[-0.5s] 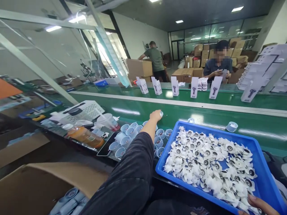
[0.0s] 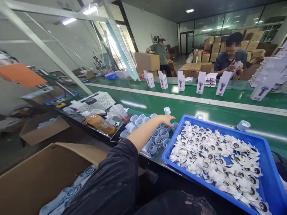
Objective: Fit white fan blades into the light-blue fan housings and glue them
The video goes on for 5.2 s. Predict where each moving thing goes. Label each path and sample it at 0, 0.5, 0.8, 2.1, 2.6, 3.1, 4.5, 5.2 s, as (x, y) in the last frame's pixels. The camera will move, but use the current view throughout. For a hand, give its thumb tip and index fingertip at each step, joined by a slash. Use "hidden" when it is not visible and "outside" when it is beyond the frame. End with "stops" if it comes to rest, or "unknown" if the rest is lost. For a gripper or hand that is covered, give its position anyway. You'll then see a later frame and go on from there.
light-blue fan housing: (175, 126) (184, 109) (247, 203) (194, 152) (196, 154) (213, 178) (171, 102) hidden
white fan blade: hidden hidden hidden hidden (242, 182) (236, 181) (171, 101) hidden
left hand: (172, 128)/(176, 120) (186, 112)/(186, 104) outside/(262, 193) (203, 159)/(199, 147) (204, 162)/(200, 149) (219, 191)/(220, 167) (173, 108)/(171, 99) (168, 115)/(168, 111)

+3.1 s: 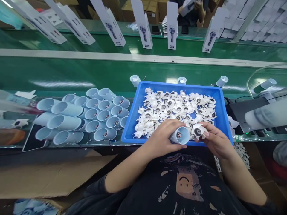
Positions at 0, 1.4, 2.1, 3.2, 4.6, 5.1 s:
light-blue fan housing: (180, 136) (107, 58) hidden (113, 79) stops
light-blue fan housing: hidden hidden hidden (188, 138) (161, 118) (165, 120)
translucent glue dispenser bottle: (268, 115) hidden hidden outside (273, 119) (273, 119)
white fan blade: (198, 131) (108, 57) hidden hidden hidden hidden
left hand: (185, 144)/(185, 125) (118, 70)/(106, 53) (118, 85)/(117, 79) (194, 150)/(200, 127) (170, 121)/(165, 111) (173, 125)/(169, 113)
right hand: (203, 130)/(197, 126) (204, 145)/(199, 141) (197, 146)/(193, 144) outside/(284, 99) unknown

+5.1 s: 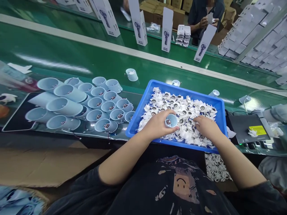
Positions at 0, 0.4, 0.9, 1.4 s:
light-blue fan housing: (171, 121) (170, 119) (178, 137) (183, 137)
white fan blade: (194, 123) (193, 122) (183, 136) (188, 134)
left hand: (178, 128)/(176, 115) (174, 129)/(174, 112) (183, 141)/(186, 127) (185, 141)/(189, 127)
right hand: (196, 124)/(193, 121) (193, 123)/(190, 120) (187, 138)/(183, 134) (187, 141)/(181, 138)

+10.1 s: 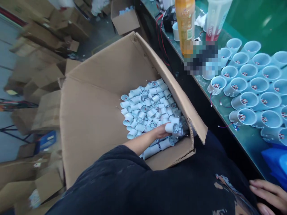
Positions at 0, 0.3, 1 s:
bunch of light-blue fan housings: (174, 127) (176, 129) (163, 37)
left hand: (177, 124)/(179, 126) (182, 126)/(183, 126) (167, 50)/(168, 32)

